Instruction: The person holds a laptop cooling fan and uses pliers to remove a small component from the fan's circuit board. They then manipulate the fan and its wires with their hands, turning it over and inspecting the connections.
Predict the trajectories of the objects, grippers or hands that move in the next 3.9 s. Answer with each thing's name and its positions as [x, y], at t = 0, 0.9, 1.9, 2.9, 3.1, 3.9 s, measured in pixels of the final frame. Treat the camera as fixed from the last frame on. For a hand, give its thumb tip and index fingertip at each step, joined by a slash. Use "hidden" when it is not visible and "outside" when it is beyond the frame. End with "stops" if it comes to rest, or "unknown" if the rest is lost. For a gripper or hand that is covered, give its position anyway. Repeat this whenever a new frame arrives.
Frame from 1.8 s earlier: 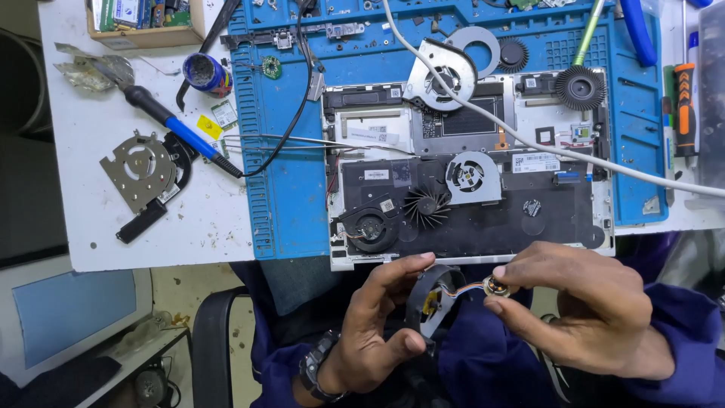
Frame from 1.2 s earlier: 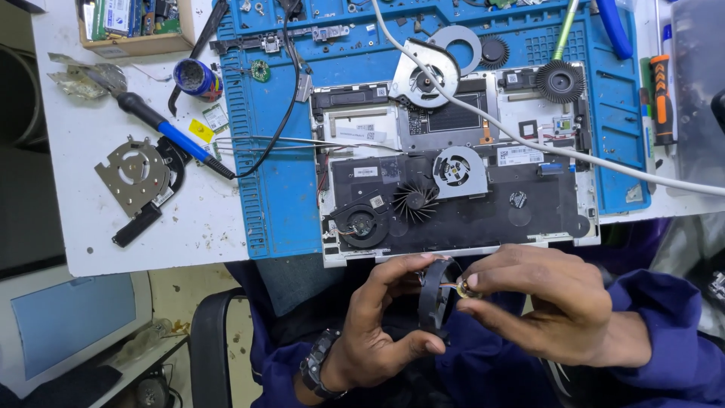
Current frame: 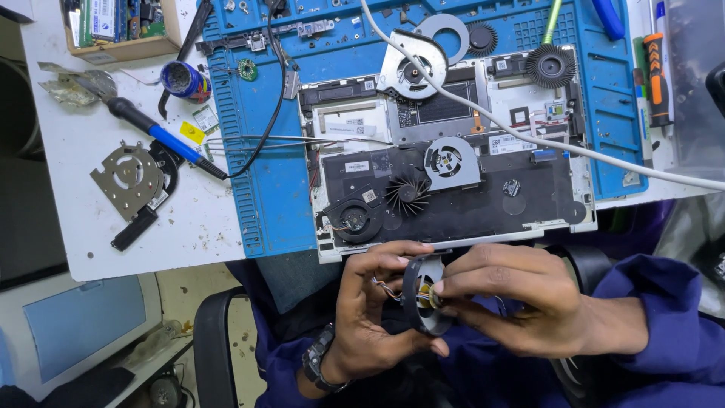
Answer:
black and silver fan housing: [426, 295] [425, 292] [396, 308] [401, 313] [400, 307] [399, 296]
small round fan motor with wires: [433, 296] [432, 293] [396, 308] [401, 313] [399, 308] [400, 298]
left hand: [445, 346]/[399, 266] [451, 331]/[408, 270] [408, 354]/[373, 279] [413, 359]/[377, 287] [413, 349]/[376, 285] [415, 336]/[377, 274]
right hand: [448, 309]/[441, 289] [454, 293]/[438, 285] outside outside outside outside

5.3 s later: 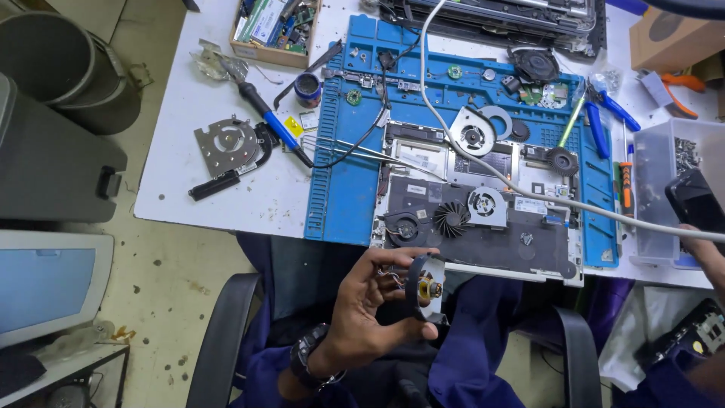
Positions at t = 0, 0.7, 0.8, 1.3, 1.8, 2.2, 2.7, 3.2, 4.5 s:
black and silver fan housing: [426, 289] [438, 294] [439, 292] [447, 291] [450, 287] [454, 284] [450, 290] [451, 287] [455, 293]
small round fan motor with wires: [431, 290] [447, 292] hidden hidden hidden hidden [463, 294] [461, 292] hidden
left hand: [436, 332]/[410, 267] [439, 336]/[429, 266] [439, 334]/[431, 264] [447, 333]/[439, 265] [459, 331]/[441, 267] [461, 326]/[446, 277] [459, 333]/[423, 247] [465, 322]/[445, 263] [465, 334]/[444, 258]
right hand: [678, 235]/[700, 216] [444, 312]/[452, 283] [447, 308]/[454, 279] [455, 297]/[455, 278] [467, 292]/[459, 276] [470, 291]/[465, 278] [462, 307]/[465, 283] [467, 298]/[462, 285] [490, 295]/[487, 282]

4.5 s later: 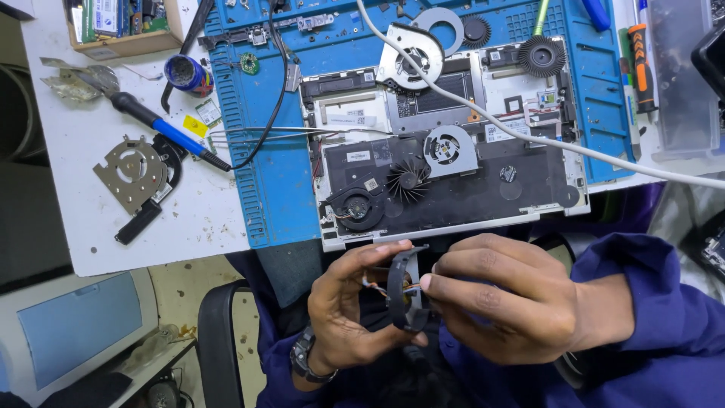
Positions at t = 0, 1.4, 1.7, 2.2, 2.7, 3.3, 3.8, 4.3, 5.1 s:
black and silver fan housing: [404, 290] [370, 290] [368, 285] [372, 283] [383, 285] [391, 284] [391, 282] [395, 283] [423, 304]
small round fan motor with wires: hidden [426, 257] [428, 258] [430, 256] hidden hidden [399, 281] [397, 281] [422, 295]
left hand: [425, 335]/[385, 251] [367, 333]/[349, 249] [368, 328]/[347, 246] [371, 325]/[358, 263] [386, 329]/[363, 255] [399, 332]/[370, 257] [405, 332]/[370, 254] [398, 335]/[371, 249] [404, 355]/[392, 255]
right hand: [436, 296]/[429, 281] [442, 253]/[415, 234] [432, 263]/[417, 243] [441, 261]/[425, 248] [426, 279]/[405, 258] [428, 281]/[405, 264] [408, 294]/[400, 278] [407, 296]/[406, 279] [430, 298]/[417, 277]

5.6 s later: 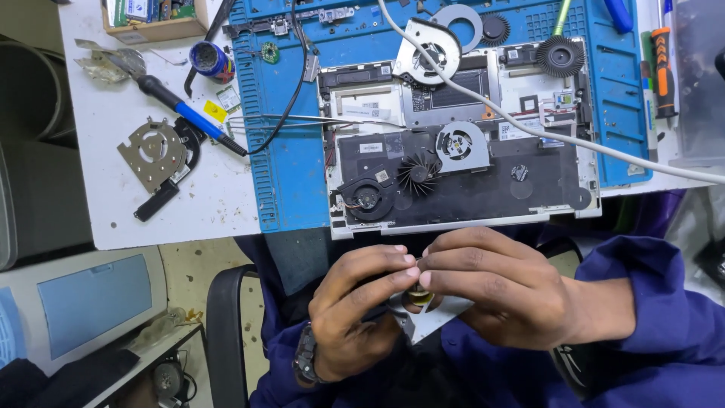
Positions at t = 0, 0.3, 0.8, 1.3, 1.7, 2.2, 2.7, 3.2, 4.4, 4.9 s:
left hand: [415, 290]/[415, 273] [398, 293]/[406, 279] [401, 286]/[406, 278] [399, 288]/[405, 282] [409, 285]/[406, 285] [391, 278]/[409, 275] [409, 304]/[407, 277] [407, 295]/[409, 277] [403, 298]/[412, 277] [391, 279]/[411, 275]
right hand: [451, 285]/[430, 277] [431, 295]/[421, 270] [453, 277]/[422, 278] [464, 280]/[422, 282] [464, 277]/[424, 284] [457, 275]/[426, 279] [463, 273]/[421, 266] [453, 265]/[417, 267] [449, 293]/[424, 271] [429, 295]/[419, 272]

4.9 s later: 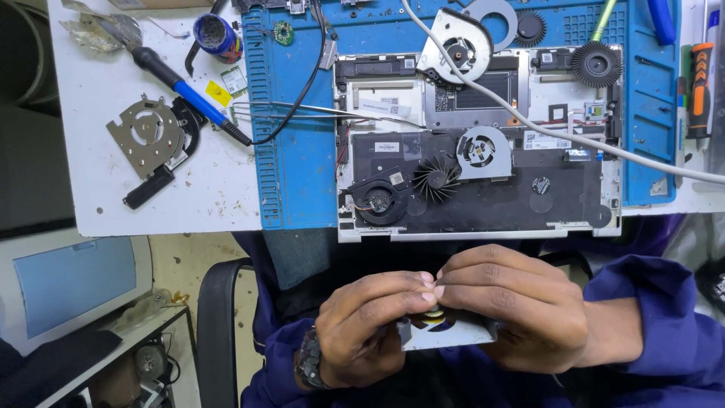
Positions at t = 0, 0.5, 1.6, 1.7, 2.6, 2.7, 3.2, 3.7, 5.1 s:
black and silver fan housing: [444, 326] [445, 333] [445, 332] [445, 333] [437, 310] [436, 305] [434, 289] [427, 291] [433, 296]
left hand: [407, 297]/[430, 297] [408, 313]/[424, 295] [401, 315]/[428, 302] [403, 331]/[430, 302] [419, 315]/[415, 317] [422, 310]/[426, 319] [425, 332]/[392, 287] [421, 295]/[406, 264] [406, 286]/[423, 278]
right hand: [452, 321]/[439, 294] [477, 310]/[438, 291] [474, 316]/[441, 297] [476, 318]/[442, 298] [493, 304]/[451, 256] [498, 311]/[447, 253] [452, 292]/[449, 265] [450, 295]/[452, 278] [454, 286]/[448, 282]

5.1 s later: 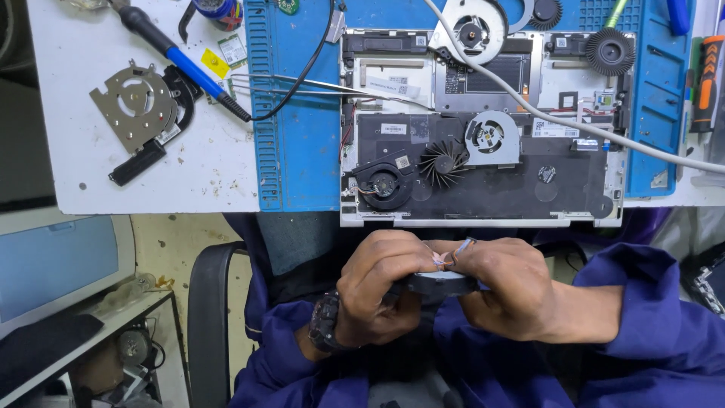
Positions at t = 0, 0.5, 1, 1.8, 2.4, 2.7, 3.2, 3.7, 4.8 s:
black and silver fan housing: [439, 282] [438, 272] [441, 265] [427, 258] [442, 285] [444, 279] [444, 280] [439, 269] [417, 260]
small round fan motor with wires: hidden hidden [439, 270] hidden hidden hidden hidden hidden [418, 258]
left hand: [413, 271]/[433, 263] [424, 259]/[430, 254] [415, 286]/[426, 251] [422, 258]/[419, 247] [437, 297]/[442, 253] [440, 285]/[453, 244] [438, 282]/[455, 248] [436, 264]/[442, 239] [418, 275]/[404, 205]
right hand: [460, 273]/[453, 268] [462, 268]/[442, 251] [443, 276]/[450, 258] [445, 298]/[442, 246] [430, 310]/[440, 271] [431, 313]/[442, 273] [435, 317]/[450, 290] [430, 283]/[432, 281] [434, 298]/[415, 253]

